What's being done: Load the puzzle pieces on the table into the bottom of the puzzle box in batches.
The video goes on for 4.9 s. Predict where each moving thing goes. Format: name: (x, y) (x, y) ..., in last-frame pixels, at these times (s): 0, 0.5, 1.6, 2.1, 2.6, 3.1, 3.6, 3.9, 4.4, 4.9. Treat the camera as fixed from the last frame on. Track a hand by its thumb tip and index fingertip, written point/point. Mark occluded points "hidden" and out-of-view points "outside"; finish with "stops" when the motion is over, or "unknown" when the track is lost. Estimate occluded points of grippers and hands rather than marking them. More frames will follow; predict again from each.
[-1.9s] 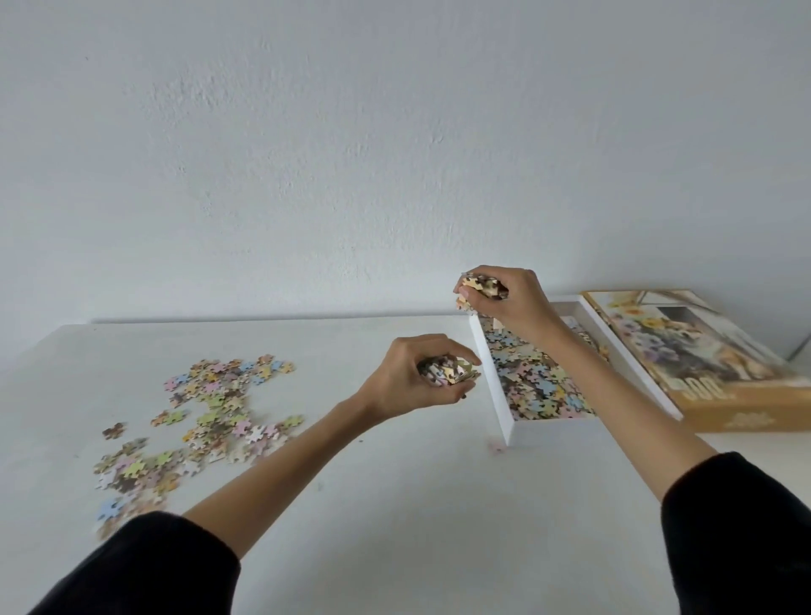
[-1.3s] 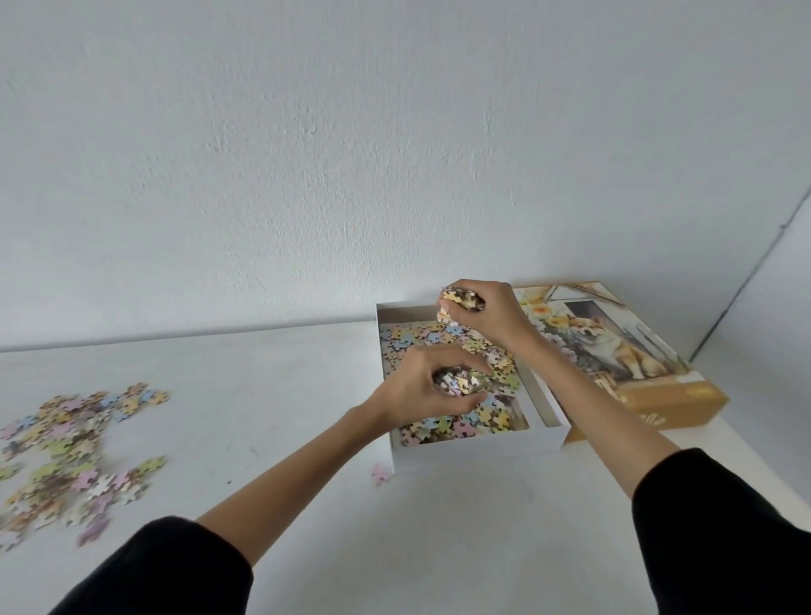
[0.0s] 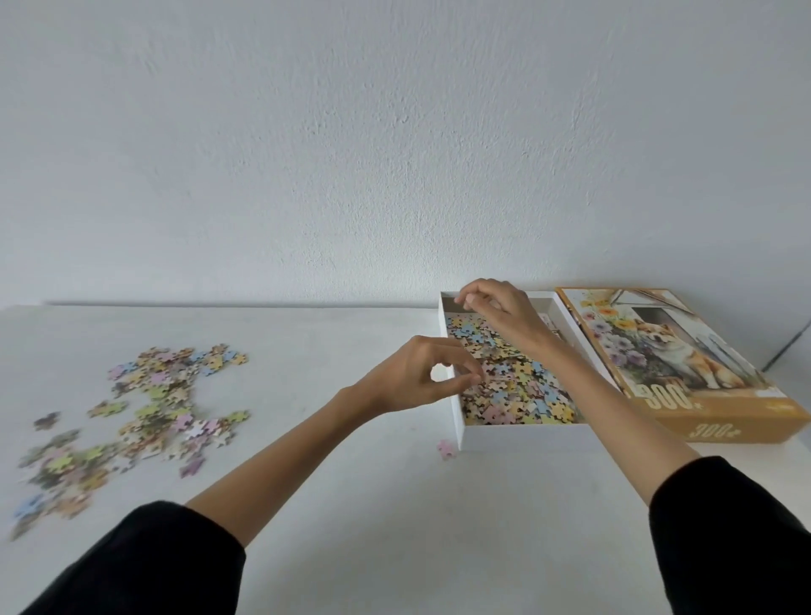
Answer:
pile of loose puzzle pieces: (146, 425) (146, 425) (146, 425) (146, 425) (146, 425) (152, 421) (133, 430) (126, 430) (146, 427) (147, 429)
left hand: (480, 375)/(483, 374) (207, 390)/(222, 392) (105, 424)/(145, 382) (195, 397)/(211, 367) (203, 396)/(214, 366) (191, 393)/(204, 368) (88, 379)/(106, 367) (66, 424)/(68, 395) (76, 389)/(87, 366) (116, 358)/(149, 333)
right hand: (467, 296)/(455, 305) (264, 336)/(252, 340) (241, 397)/(258, 375) (397, 439)/(423, 415) (363, 436)/(390, 409) (184, 443)/(223, 406) (134, 448)/(173, 399) (104, 439)/(137, 393) (198, 377)/(226, 349) (165, 370)/(201, 330)

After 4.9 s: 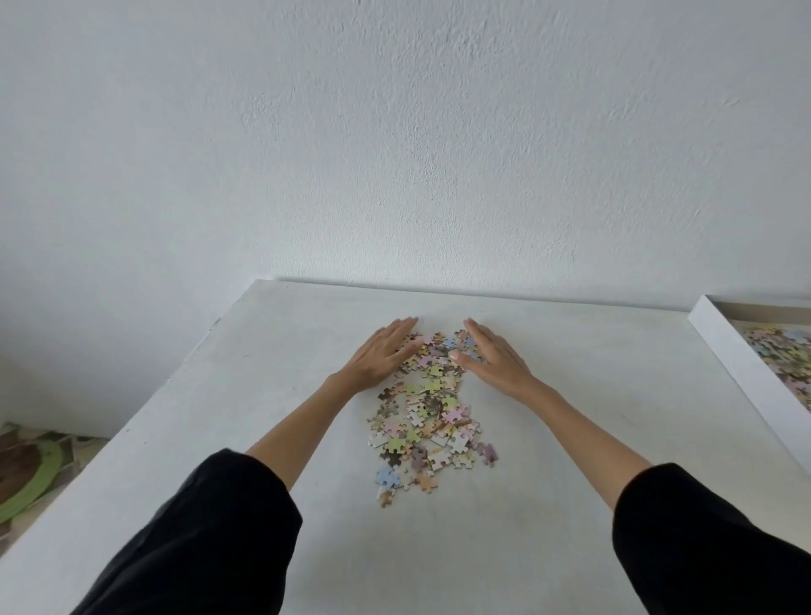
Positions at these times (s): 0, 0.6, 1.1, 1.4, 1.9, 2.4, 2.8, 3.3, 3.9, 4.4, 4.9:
handful of puzzle pieces: hidden hidden hidden hidden hidden hidden hidden hidden hidden (420, 421) (397, 403)
handful of puzzle pieces: hidden hidden hidden hidden hidden hidden hidden hidden hidden (473, 407) (479, 387)
left hand: (424, 339)/(416, 315) (422, 391)/(410, 331) (426, 485)/(396, 375) (430, 469)/(399, 358) (428, 426)/(418, 362) (440, 474)/(428, 361) (440, 437)/(433, 371) (441, 458)/(426, 357) (443, 444)/(434, 369) (438, 430)/(435, 403) (425, 409)/(425, 401)
right hand: (450, 354)/(464, 317) (455, 382)/(458, 342) (450, 475)/(463, 376) (448, 474)/(446, 365) (449, 374)/(432, 352) (455, 460)/(439, 364) (447, 418)/(439, 386) (466, 465)/(442, 368) (450, 429)/(443, 374) (455, 414)/(441, 395) (457, 395)/(453, 385)

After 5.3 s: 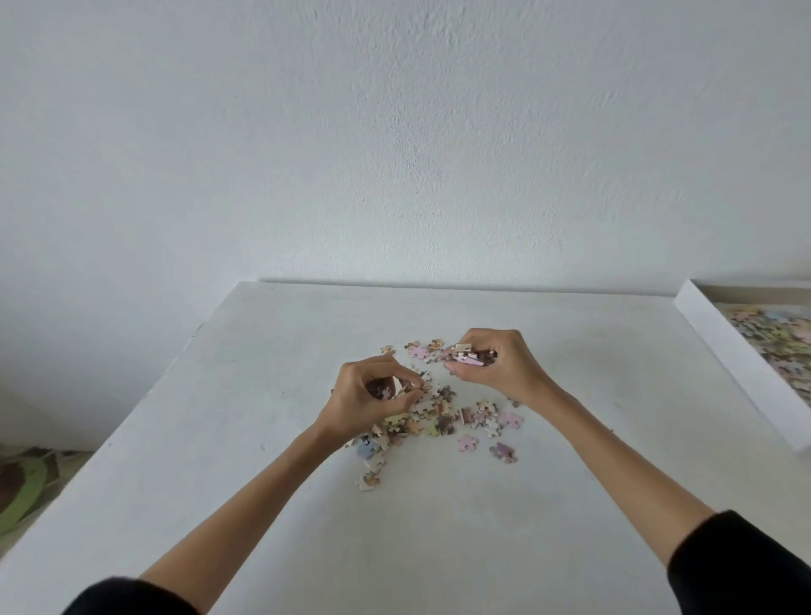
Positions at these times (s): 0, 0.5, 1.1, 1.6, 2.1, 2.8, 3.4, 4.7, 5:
handful of puzzle pieces: (392, 387) (441, 384) (630, 387) outside outside hidden hidden hidden hidden
handful of puzzle pieces: (470, 355) (519, 333) (678, 312) outside (810, 325) hidden hidden hidden hidden
left hand: (426, 392)/(425, 383) (476, 392)/(478, 384) (662, 399)/(669, 395) outside outside outside/(791, 346) outside/(795, 326) (466, 452)/(457, 401) (445, 405)/(450, 389)
right hand: (445, 365)/(442, 361) (492, 342)/(496, 339) (649, 321)/(668, 330) outside (791, 328)/(774, 317) (790, 334)/(770, 312) outside/(797, 298) (512, 407)/(506, 375) (472, 433)/(472, 385)

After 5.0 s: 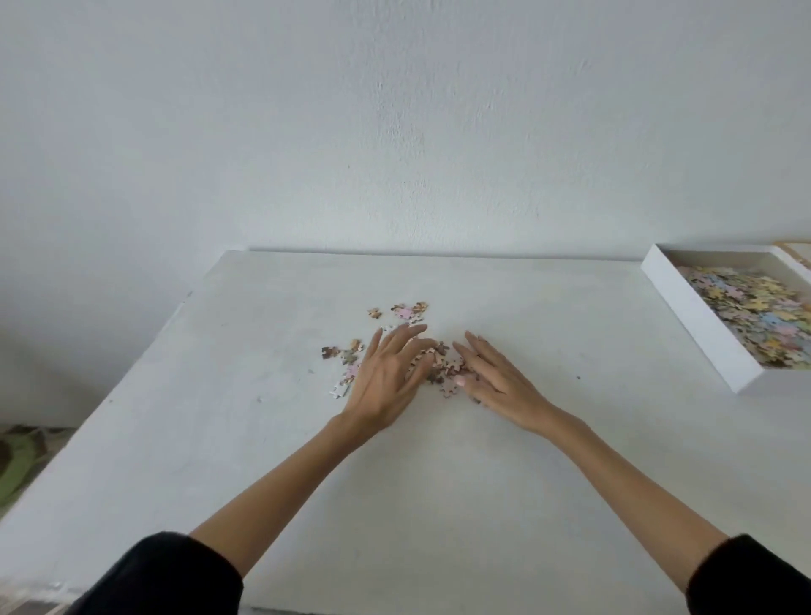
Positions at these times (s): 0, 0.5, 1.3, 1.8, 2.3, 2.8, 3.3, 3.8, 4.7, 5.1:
handful of puzzle pieces: hidden hidden hidden hidden hidden hidden (395, 359) (389, 360) (436, 326) (525, 316)
handful of puzzle pieces: hidden hidden hidden hidden hidden hidden (447, 355) (446, 354) (492, 288) (573, 260)
left hand: (430, 352)/(435, 341) (409, 339)/(395, 309) (405, 377)/(390, 312) (419, 386)/(398, 302) (416, 368)/(410, 341) (414, 396)/(409, 310) (417, 371)/(411, 344) (406, 365)/(404, 358) (464, 334)/(459, 330) (556, 329)/(550, 322)
right hand: (454, 379)/(454, 339) (434, 378)/(437, 326) (440, 380)/(428, 320) (418, 388)/(416, 309) (415, 375)/(412, 336) (436, 413)/(432, 316) (430, 365)/(428, 347) (432, 352)/(424, 349) (471, 285)/(460, 286) (551, 256)/(539, 260)

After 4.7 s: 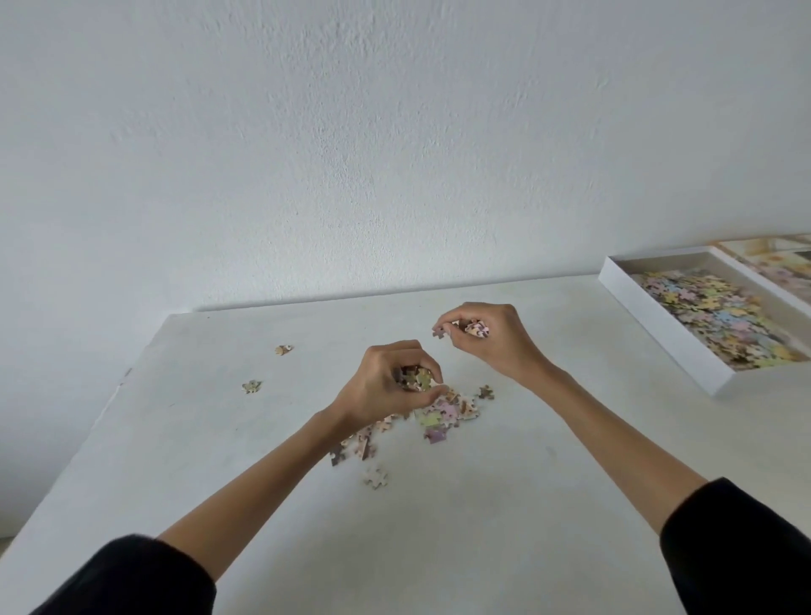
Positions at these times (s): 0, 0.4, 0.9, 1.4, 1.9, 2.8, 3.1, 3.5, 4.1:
handful of puzzle pieces: (417, 378) (510, 356) (686, 342) (754, 315) hidden hidden hidden hidden hidden
handful of puzzle pieces: (470, 328) (548, 291) (709, 261) (758, 260) hidden hidden hidden hidden hidden
left hand: (449, 384)/(443, 379) (544, 366)/(536, 360) (723, 352)/(717, 345) (790, 326)/(781, 319) (761, 327)/(743, 326) (739, 317)/(730, 307) (680, 306)/(680, 302) (552, 345)/(551, 337) (436, 421)/(421, 380)
right hand: (448, 327)/(437, 330) (525, 289)/(514, 294) (684, 259)/(671, 262) (739, 258)/(726, 262) (717, 281)/(702, 284) (716, 284)/(691, 277) (686, 276)/(666, 262) (577, 323)/(555, 310) (453, 413)/(439, 381)

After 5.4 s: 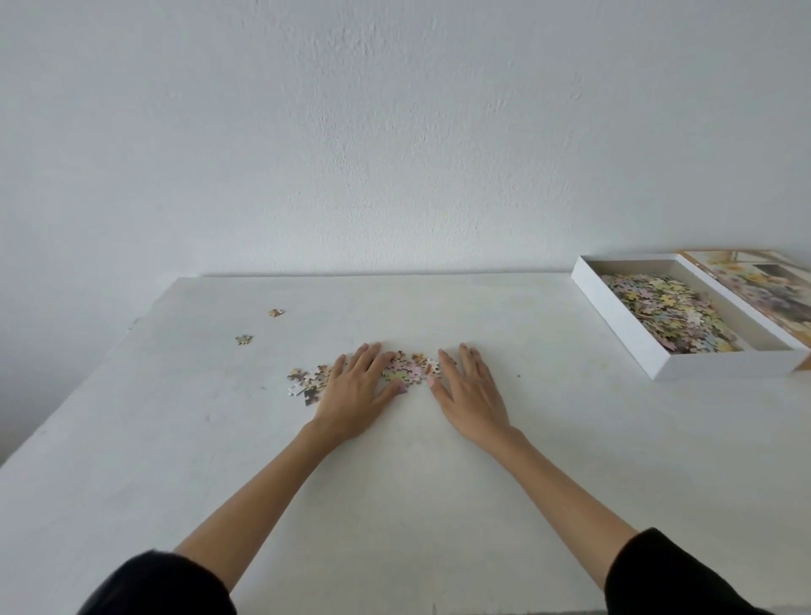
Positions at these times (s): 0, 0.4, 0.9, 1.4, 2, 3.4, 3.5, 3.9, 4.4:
pile of loose puzzle pieces: (374, 377) (372, 375) (355, 377) (361, 378) (374, 375) (369, 384) stops
handful of puzzle pieces: hidden hidden hidden hidden (347, 377) (380, 353) (403, 345) (530, 307) (692, 287)
handful of puzzle pieces: hidden hidden hidden hidden (393, 372) (438, 316) (458, 301) (572, 253) (710, 242)
left hand: (402, 383)/(392, 350) (380, 351)/(377, 333) (268, 324)/(251, 309) (338, 354)/(344, 335) (371, 412)/(347, 335) (403, 349)/(404, 349) (427, 341)/(427, 340) (551, 307)/(552, 306) (723, 288)/(716, 285)
right hand: (433, 374)/(443, 344) (409, 371)/(410, 346) (393, 367)/(392, 342) (392, 374)/(390, 352) (382, 405)/(377, 334) (415, 322)/(419, 324) (435, 307)/(437, 310) (547, 258)/(549, 260) (685, 244)/(685, 244)

